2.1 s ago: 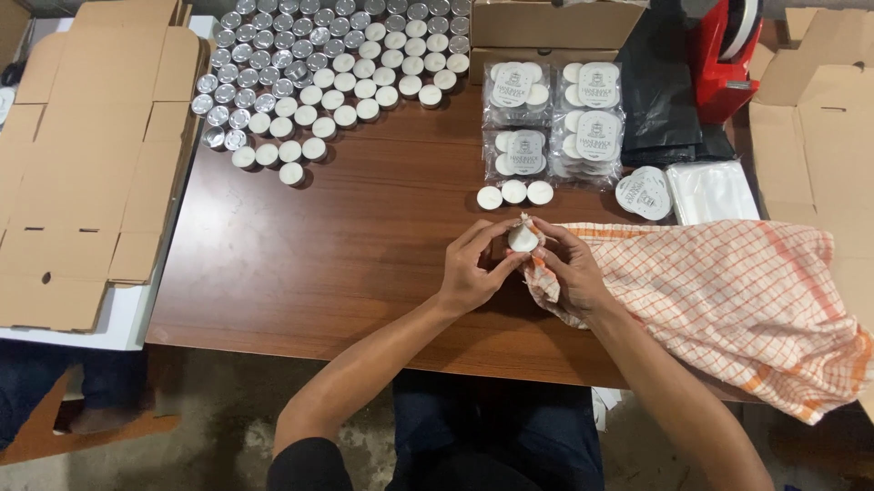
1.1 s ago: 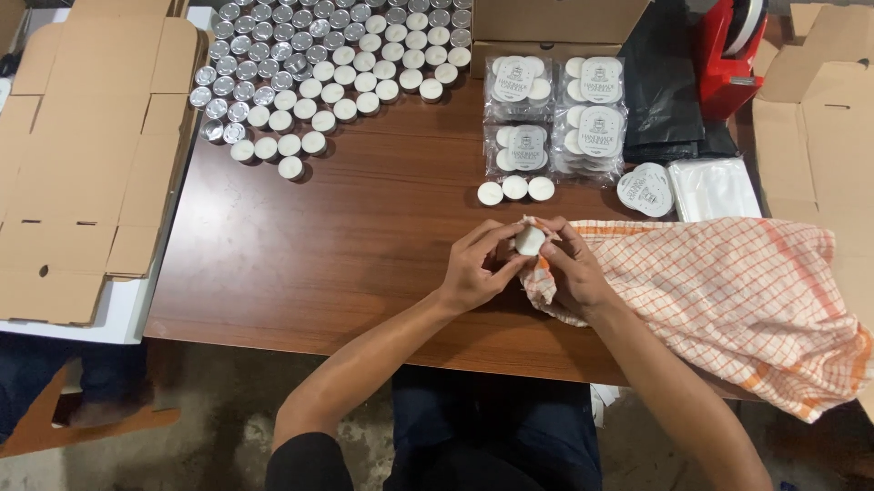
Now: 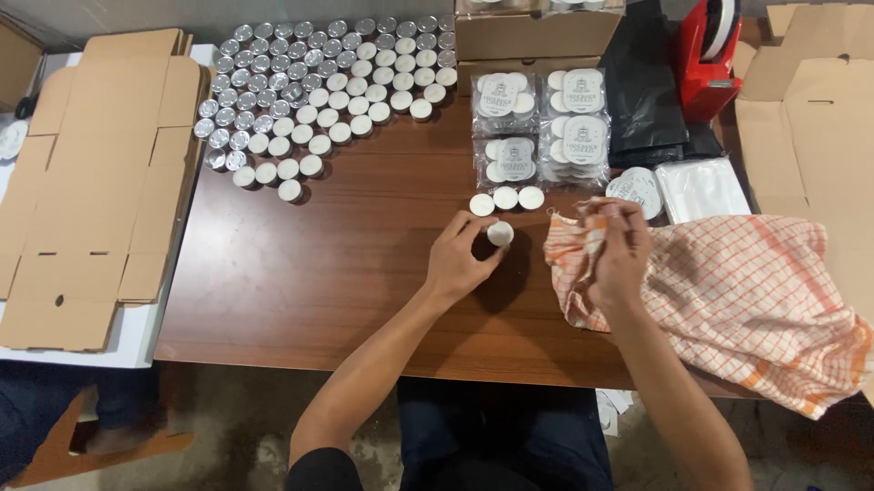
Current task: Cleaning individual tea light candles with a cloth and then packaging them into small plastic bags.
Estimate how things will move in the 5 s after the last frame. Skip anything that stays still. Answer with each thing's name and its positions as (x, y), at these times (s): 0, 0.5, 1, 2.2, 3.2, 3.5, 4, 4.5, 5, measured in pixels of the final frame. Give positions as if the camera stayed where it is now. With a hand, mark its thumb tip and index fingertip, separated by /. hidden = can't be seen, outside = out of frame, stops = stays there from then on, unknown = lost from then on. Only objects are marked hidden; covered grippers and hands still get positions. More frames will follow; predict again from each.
orange checkered cloth: (717, 297) (732, 303) (806, 293) outside stops
left hand: (504, 248)/(495, 222) (515, 250)/(499, 218) (501, 237)/(496, 222) (510, 252)/(511, 244) (506, 256)/(505, 246) stops
right hand: (607, 206)/(599, 210) (587, 328)/(608, 283) (749, 280)/(771, 259) (727, 283)/(726, 273) (724, 289)/(713, 255) (737, 270)/(740, 272) (748, 296)/(750, 283) (739, 297)/(745, 298) (739, 305)/(745, 309)

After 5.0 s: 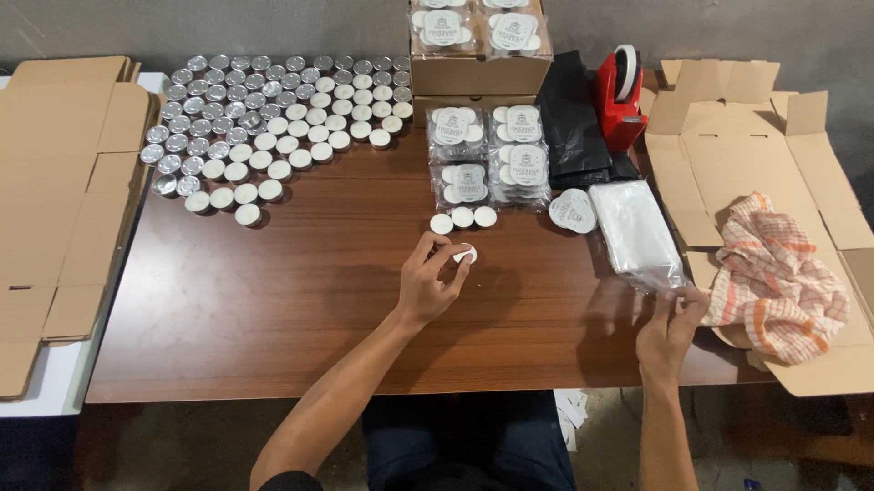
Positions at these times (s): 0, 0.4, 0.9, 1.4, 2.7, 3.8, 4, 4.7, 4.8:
small clear plastic bag: (639, 240) (634, 240) (636, 240) (646, 253) (531, 205) (456, 214) (463, 229) (478, 217) (473, 218)
left hand: (468, 255)/(469, 253) (474, 260)/(475, 256) (562, 314)/(565, 300) (638, 304)/(646, 239) (457, 207)/(482, 186) (430, 221)/(433, 206) (443, 239)/(451, 227) (409, 222)/(440, 194) (423, 224)/(448, 202)
right hand: (672, 293)/(677, 296) (672, 291)/(673, 291) (686, 284)/(686, 285) (695, 300)/(697, 305) (567, 221)/(590, 175) (495, 222)/(490, 213) (533, 198)/(487, 211) (515, 217)/(513, 209) (510, 223)/(508, 215)

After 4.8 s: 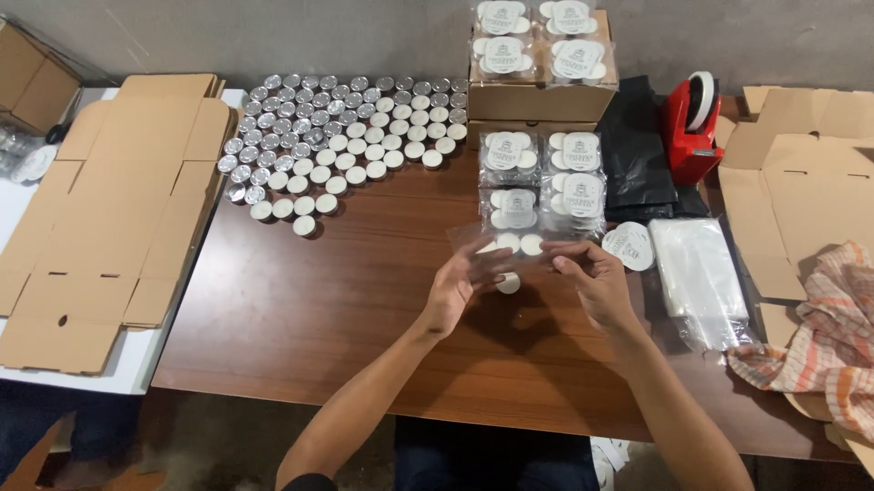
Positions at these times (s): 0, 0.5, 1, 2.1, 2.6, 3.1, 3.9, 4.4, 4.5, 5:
small clear plastic bag: (516, 252) (523, 262) (528, 273) (515, 268) (513, 276) (520, 266) (491, 298) (491, 300) (484, 290) (454, 261)
left hand: (463, 257)/(491, 234) (487, 275)/(502, 262) (476, 263)/(491, 240) (492, 270)/(493, 262) (494, 278)/(497, 270) (503, 298)/(497, 255) (513, 296)/(513, 298) (513, 300)/(524, 304) (507, 292)/(509, 293) (477, 261)/(469, 268)
right hand: (554, 261)/(554, 253) (559, 267)/(559, 261) (563, 255)/(548, 266) (572, 261)/(560, 250) (570, 260)/(562, 262) (579, 252)/(573, 250) (541, 276)/(538, 287) (565, 254)/(558, 261) (564, 253)/(563, 251) (624, 328)/(624, 316)

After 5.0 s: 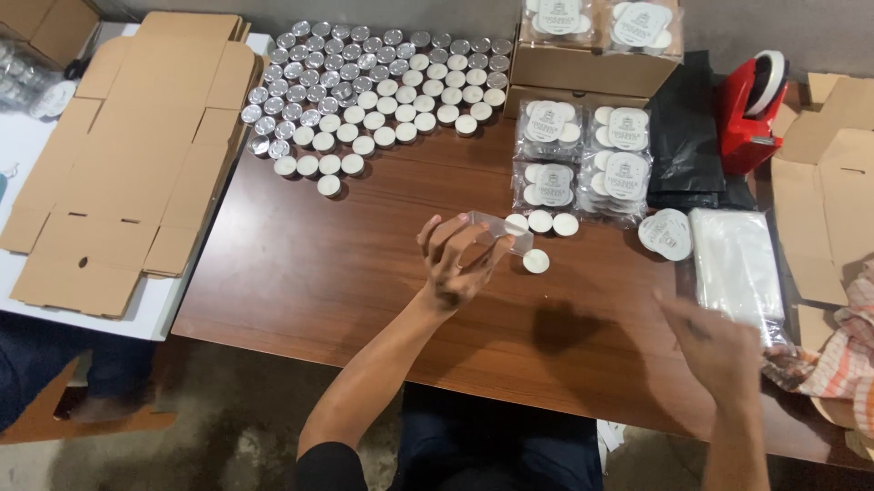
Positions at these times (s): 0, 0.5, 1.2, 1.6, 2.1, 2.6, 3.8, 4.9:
white tea light candle: (535, 261) (535, 261) (535, 261) (535, 261) (535, 261) (535, 261) (603, 227) (571, 243)
small clear plastic bag: (492, 233) (507, 238) (535, 266) (528, 222) (532, 226) (521, 218) (534, 228) (542, 236)
left hand: (514, 235)/(507, 242) (527, 241)/(521, 246) (528, 250)/(517, 228) (506, 229)/(455, 182) (515, 227)/(530, 216) (499, 214)/(504, 209) (508, 232)/(514, 224) (511, 241)/(520, 228)
right hand: (658, 317)/(659, 304) (666, 452)/(714, 471) (545, 273)/(549, 237) (570, 228)/(567, 227) (572, 225)/(583, 227) (533, 280)/(550, 241) (590, 244)/(610, 212) (569, 260)/(576, 222)

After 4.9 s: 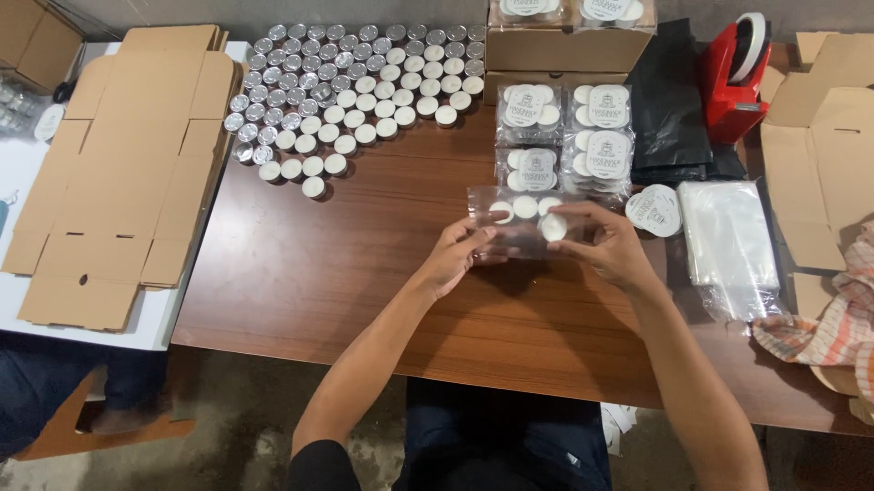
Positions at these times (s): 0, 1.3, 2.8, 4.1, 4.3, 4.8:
white tea light candle: (553, 228) (512, 240) (483, 228) (509, 247) (512, 248) (469, 219)
white tea light candle: (550, 206) (550, 206) (597, 200) (518, 221) (513, 223) (464, 193)
small clear plastic bag: (524, 224) (539, 234) (511, 209) (542, 232) (542, 233) (494, 197)
left hand: (494, 230)/(502, 217) (502, 235)/(521, 215) (467, 208)/(483, 204) (501, 237)/(513, 222) (502, 241)/(511, 223) (455, 199)/(465, 183)
right hand: (552, 246)/(557, 207) (563, 249)/(531, 230) (590, 216)/(610, 188) (555, 249)/(538, 232) (560, 247)/(536, 228) (556, 218)/(557, 206)

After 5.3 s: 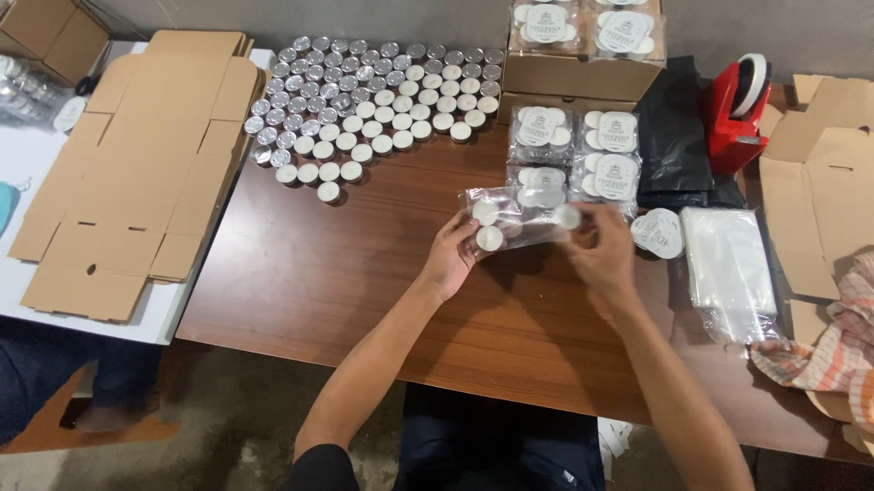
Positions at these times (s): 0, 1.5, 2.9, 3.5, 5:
white tea light candle: (489, 239) (490, 241) (500, 254) (496, 253) (541, 252)
white tea light candle: (485, 211) (487, 214) (500, 227) (490, 230) (513, 251)
white tea light candle: (565, 217) (518, 238) (528, 255) (524, 252) (539, 232)
white tea light candle: (509, 225) hidden (542, 229) (518, 225) (511, 228)
small clear plastic bag: (516, 218) (520, 223) (533, 236) (525, 235) (527, 231)
left hand: (478, 221)/(481, 207) (487, 221)/(492, 207) (503, 242)/(506, 230) (505, 242)/(502, 227) (510, 243)/(510, 213)
right hand: (550, 234)/(566, 212) (597, 223)/(583, 217) (548, 252)/(549, 217) (575, 225)/(559, 221) (560, 222)/(557, 217)

